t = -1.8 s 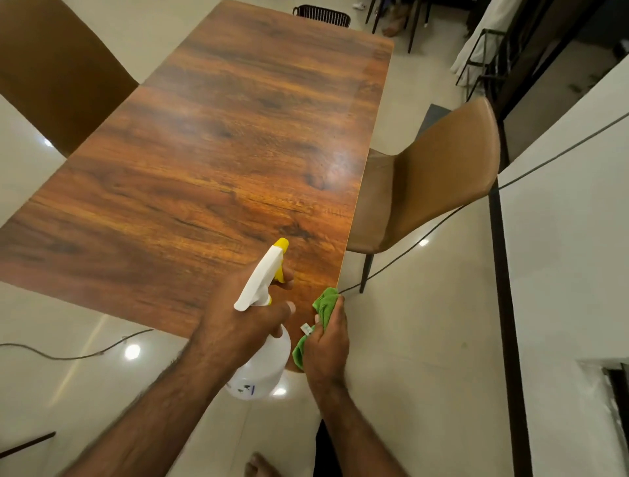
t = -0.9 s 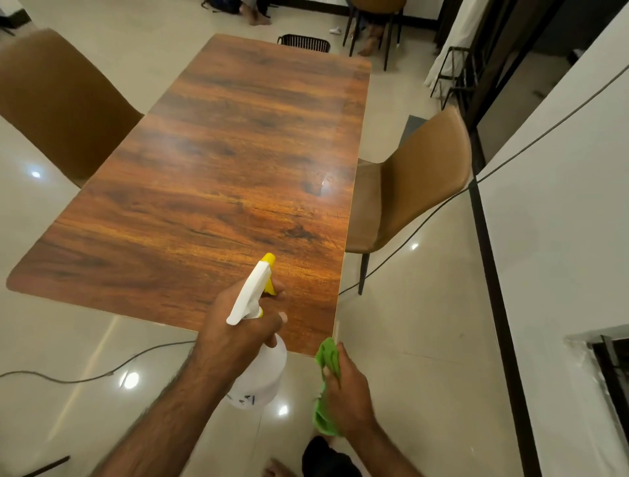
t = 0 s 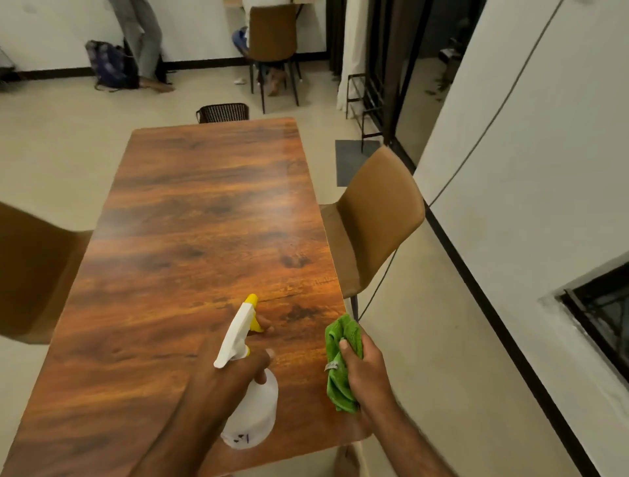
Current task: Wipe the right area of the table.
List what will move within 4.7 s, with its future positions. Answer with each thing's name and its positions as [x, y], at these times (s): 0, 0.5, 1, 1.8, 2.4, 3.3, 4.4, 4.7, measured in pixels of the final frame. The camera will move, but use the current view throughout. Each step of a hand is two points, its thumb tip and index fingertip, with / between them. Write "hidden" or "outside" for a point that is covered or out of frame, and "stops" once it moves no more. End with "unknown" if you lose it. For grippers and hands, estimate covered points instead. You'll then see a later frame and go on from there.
white spray bottle with yellow nozzle: [248, 382] [207, 422] [163, 466] [61, 463] [113, 422] [182, 397] [191, 404] [157, 413]
green cleaning cloth: [342, 362] [291, 417] outside outside outside [291, 427] [329, 433] [262, 447]
right hand: [342, 340]/[343, 324] [303, 400]/[305, 384] outside outside outside [272, 429]/[296, 402] [337, 426]/[365, 449] [272, 441]/[299, 457]

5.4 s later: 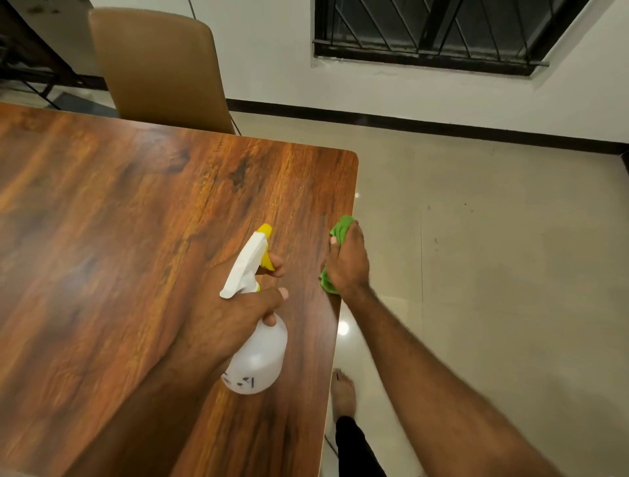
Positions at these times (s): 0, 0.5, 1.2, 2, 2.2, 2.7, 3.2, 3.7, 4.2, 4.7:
white spray bottle with yellow nozzle: [254, 322] [233, 389] outside outside outside outside outside outside outside outside
green cleaning cloth: [335, 252] [325, 321] [321, 338] outside [298, 473] outside outside outside outside outside
left hand: [283, 290]/[281, 275] [277, 350]/[266, 318] [234, 451]/[223, 448] outside outside outside outside outside outside outside
right hand: [335, 235]/[351, 224] [326, 300]/[347, 284] [320, 319]/[348, 304] [297, 456]/[328, 429] [300, 445]/[336, 419] outside/[330, 476] outside outside outside outside

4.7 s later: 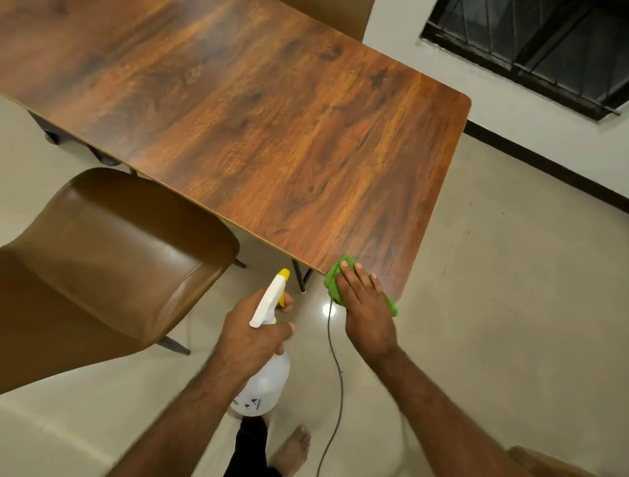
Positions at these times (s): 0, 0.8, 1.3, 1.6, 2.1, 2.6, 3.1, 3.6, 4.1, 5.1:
white spray bottle with yellow nozzle: [263, 352] [238, 348] [219, 347] [208, 335] [198, 311] [187, 305] [204, 298] [186, 272] [167, 257] [130, 234]
green cleaning cloth: [354, 286] [306, 268] [274, 256] [291, 264] [275, 254] [234, 225] [282, 237] [242, 214] [241, 211] [202, 189]
left hand: [289, 325]/[289, 306] [263, 319]/[265, 299] [237, 315]/[239, 296] [232, 303]/[227, 282] [219, 282]/[214, 261] [208, 271]/[201, 256] [218, 264]/[215, 245] [203, 241]/[184, 224] [182, 224]/[164, 208] [141, 202]/[126, 189]
right hand: [360, 304]/[341, 270] [326, 278]/[291, 272] [302, 267]/[263, 253] [323, 278]/[279, 261] [295, 263]/[263, 256] [247, 224]/[210, 227] [283, 251]/[257, 253] [239, 229]/[212, 226] [239, 235]/[212, 229] [203, 214]/[183, 212]

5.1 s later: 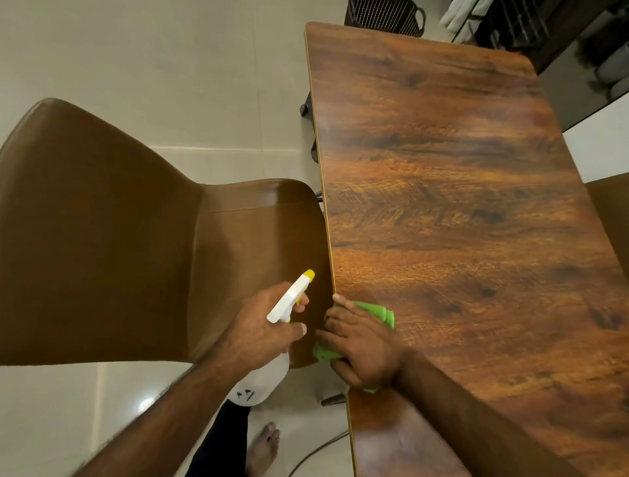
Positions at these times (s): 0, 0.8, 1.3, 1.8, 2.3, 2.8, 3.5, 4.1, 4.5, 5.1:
white spray bottle with yellow nozzle: [268, 347] [262, 294] [260, 271] [269, 239] [266, 205] [256, 176] [260, 164] [253, 210] [225, 304] outside
green cleaning cloth: [357, 335] [348, 260] [349, 265] [342, 224] [342, 230] [336, 177] [329, 116] [334, 195] [340, 318] [246, 370]
left hand: [305, 326]/[308, 302] [293, 277]/[296, 256] [291, 255]/[295, 235] [302, 226]/[302, 212] [294, 195]/[299, 182] [282, 167]/[284, 153] [285, 154]/[285, 140] [285, 196]/[287, 178] [271, 282]/[277, 253] [44, 428]/[38, 380]
right hand: [333, 359]/[321, 332] [336, 280]/[317, 251] [333, 292]/[317, 271] [324, 235]/[311, 216] [327, 251]/[310, 230] [318, 196]/[306, 178] [309, 123]/[302, 114] [318, 203]/[302, 175] [325, 316]/[309, 285] [268, 315]/[262, 293]

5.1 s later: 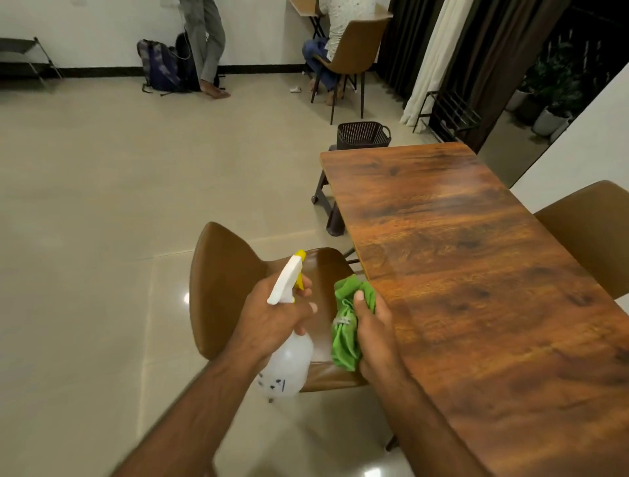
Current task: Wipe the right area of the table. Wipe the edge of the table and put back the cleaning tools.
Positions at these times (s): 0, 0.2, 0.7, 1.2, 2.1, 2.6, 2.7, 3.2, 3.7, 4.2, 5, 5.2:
white spray bottle with yellow nozzle: [285, 334] [221, 312] [131, 260] [177, 181] [198, 102] [251, 107] [260, 110] [285, 142] [292, 152] [290, 166] [282, 170] [280, 168]
green cleaning cloth: [351, 322] [308, 309] [251, 282] [262, 230] [253, 181] [306, 183] [314, 183] [344, 211] [341, 199] [340, 199] [330, 183] [331, 186]
left hand: [312, 309]/[311, 293] [251, 289]/[249, 273] [162, 245]/[164, 229] [204, 176]/[207, 164] [216, 105]/[222, 97] [263, 110]/[275, 112] [271, 113]/[282, 115] [296, 149]/[304, 148] [302, 160]/[311, 156] [301, 173]/[308, 169] [296, 174]/[302, 168] [293, 173]/[299, 166]
right hand: [356, 292]/[350, 285] [312, 281]/[317, 272] [257, 262]/[264, 259] [271, 214]/[275, 215] [264, 170]/[271, 176] [316, 179]/[320, 179] [325, 179]/[328, 178] [340, 207]/[359, 204] [332, 202]/[353, 191] [330, 202]/[349, 189] [321, 177]/[339, 173] [320, 192]/[331, 176]

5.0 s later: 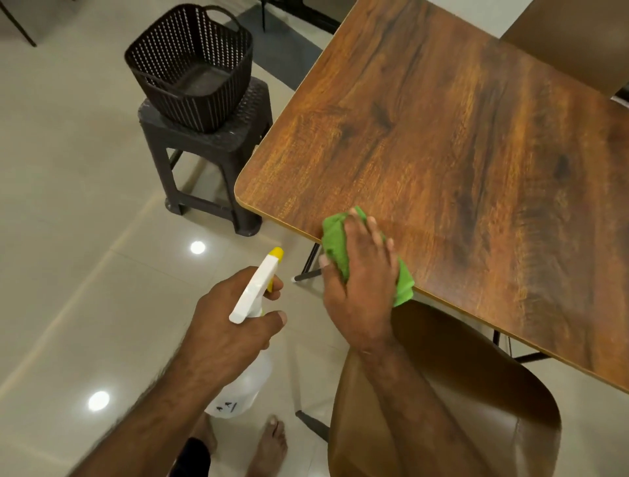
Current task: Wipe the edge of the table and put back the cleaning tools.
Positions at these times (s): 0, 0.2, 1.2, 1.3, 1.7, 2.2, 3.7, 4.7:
white spray bottle with yellow nozzle: [246, 344] [234, 348] [180, 311] [173, 305] [156, 293] [146, 273] [135, 158] [210, 85]
green cleaning cloth: [364, 257] [363, 258] [305, 227] [324, 240] [275, 216] [278, 215] [262, 166] [313, 93]
left hand: [282, 314]/[281, 288] [273, 317]/[273, 292] [220, 280]/[216, 255] [215, 274]/[209, 248] [195, 265]/[191, 240] [187, 245]/[185, 225] [176, 148]/[177, 124] [243, 87]/[244, 62]
right hand: [326, 258]/[349, 215] [345, 284]/[342, 235] [310, 249]/[279, 201] [333, 265]/[298, 218] [291, 233]/[236, 205] [273, 235]/[233, 216] [230, 149]/[232, 145] [285, 68]/[285, 73]

